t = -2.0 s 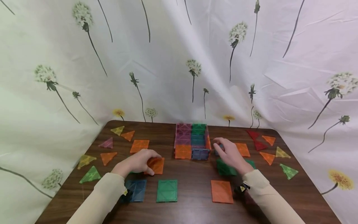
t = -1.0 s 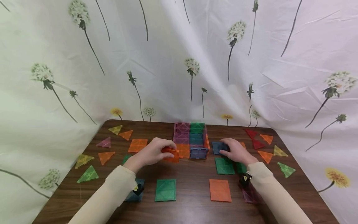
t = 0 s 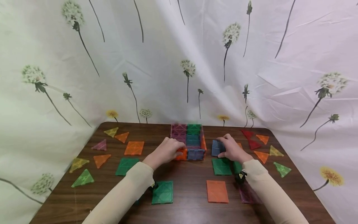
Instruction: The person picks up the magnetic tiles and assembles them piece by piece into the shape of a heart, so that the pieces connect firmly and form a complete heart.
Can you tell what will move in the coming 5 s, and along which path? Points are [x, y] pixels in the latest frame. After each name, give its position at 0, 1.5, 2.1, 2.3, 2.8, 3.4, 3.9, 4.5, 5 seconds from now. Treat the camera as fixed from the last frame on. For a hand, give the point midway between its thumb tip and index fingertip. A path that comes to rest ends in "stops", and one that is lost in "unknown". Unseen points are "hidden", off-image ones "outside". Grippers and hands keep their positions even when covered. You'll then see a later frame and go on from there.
blue square tile: [218, 148] [223, 137] [215, 128] [211, 128] [201, 129] [200, 129] [196, 129] stops
orange square tile: [134, 148] [137, 147] [142, 141] [152, 134] [171, 130] [175, 130] [180, 129] stops
left hand: [178, 152] [130, 147] [136, 141] [145, 135] [165, 132] [169, 131] [176, 130] stops
right hand: [210, 147] [216, 132] [212, 124] [209, 123] [198, 123] [197, 124] [194, 124] stops

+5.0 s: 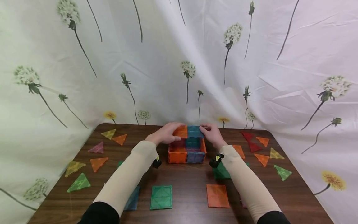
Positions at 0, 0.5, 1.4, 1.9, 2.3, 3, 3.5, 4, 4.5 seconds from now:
green square tile: [120, 164] [120, 164] [120, 164] [120, 164] [118, 184] [120, 186] [125, 182] [136, 175] [144, 172]
orange square tile: [239, 151] [239, 151] [239, 151] [239, 151] [236, 156] [236, 155] [231, 147] [211, 145] [201, 148]
left hand: [177, 132] [177, 131] [148, 135] [134, 157] [122, 171] [124, 174] [127, 172] [135, 167] [141, 165]
right hand: [192, 127] [193, 126] [207, 138] [222, 145] [226, 154] [225, 154] [220, 145] [200, 144] [188, 147]

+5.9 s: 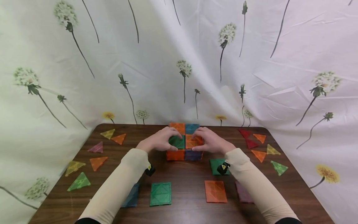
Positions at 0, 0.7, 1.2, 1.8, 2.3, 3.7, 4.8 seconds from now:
orange square tile: [175, 156] [175, 156] [175, 156] [176, 153] [175, 151] [175, 147] [175, 147]
green square tile: [177, 142] [176, 142] [176, 142] [176, 139] [176, 138] [175, 134] [175, 134]
orange square tile: [194, 142] [194, 142] [193, 142] [193, 139] [193, 138] [192, 134] [192, 134]
multicolored magnetic tile box: [185, 143] [185, 143] [185, 143] [185, 140] [184, 139] [183, 136] [183, 136]
orange triangle tile: [97, 162] [97, 162] [97, 162] [97, 162] [97, 162] hidden [105, 162]
left hand: [173, 144] [171, 142] [165, 145] [165, 142] [165, 140] [103, 159] [97, 162]
right hand: [185, 144] [186, 144] [189, 145] [189, 143] [188, 141] [241, 153] [248, 157]

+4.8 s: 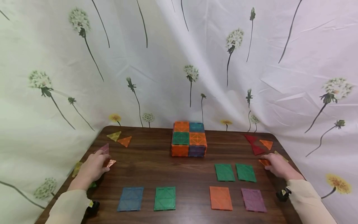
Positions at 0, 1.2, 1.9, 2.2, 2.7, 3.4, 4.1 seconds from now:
orange triangle tile: [111, 164] [125, 157] [149, 155] [160, 157] [169, 159] [184, 161] [186, 164]
orange triangle tile: [264, 162] [262, 155] [227, 155] [213, 157] [197, 163] [192, 166] [192, 166]
left hand: [103, 164] [122, 158] [146, 156] [157, 159] [165, 161] [177, 163] [179, 165]
right hand: [255, 163] [251, 158] [222, 154] [209, 158] [195, 164] [190, 169] [189, 169]

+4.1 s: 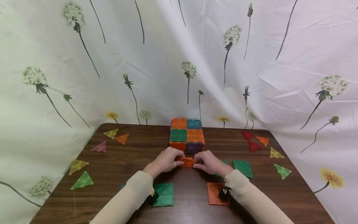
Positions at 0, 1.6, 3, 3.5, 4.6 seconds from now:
light green triangle tile: [83, 181] [85, 179] [113, 169] [146, 163] [173, 163]
left hand: [177, 162] [85, 175] [111, 164] [142, 158] [166, 159]

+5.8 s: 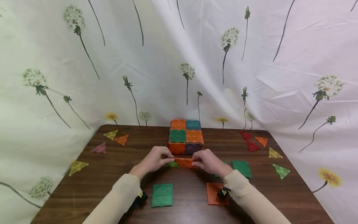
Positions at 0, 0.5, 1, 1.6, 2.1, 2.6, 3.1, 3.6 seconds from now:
orange triangle tile: [181, 162] [183, 162] [194, 147] [220, 133] [218, 134] [215, 134] stops
orange triangle tile: [189, 164] [189, 164] [201, 152] [224, 141] [220, 141] [216, 138] stops
light green triangle tile: [172, 164] [174, 164] [185, 146] [214, 129] [214, 131] stops
yellow triangle tile: [77, 166] [77, 166] [77, 166] [81, 165] [85, 165] [84, 167] [85, 168] [96, 169]
left hand: [167, 160] [169, 160] [154, 155] [97, 157] [79, 163] [78, 166] [79, 166] [91, 164]
right hand: [184, 164] [186, 164] [198, 154] [218, 140] [214, 141] [208, 142] [206, 142] [209, 144]

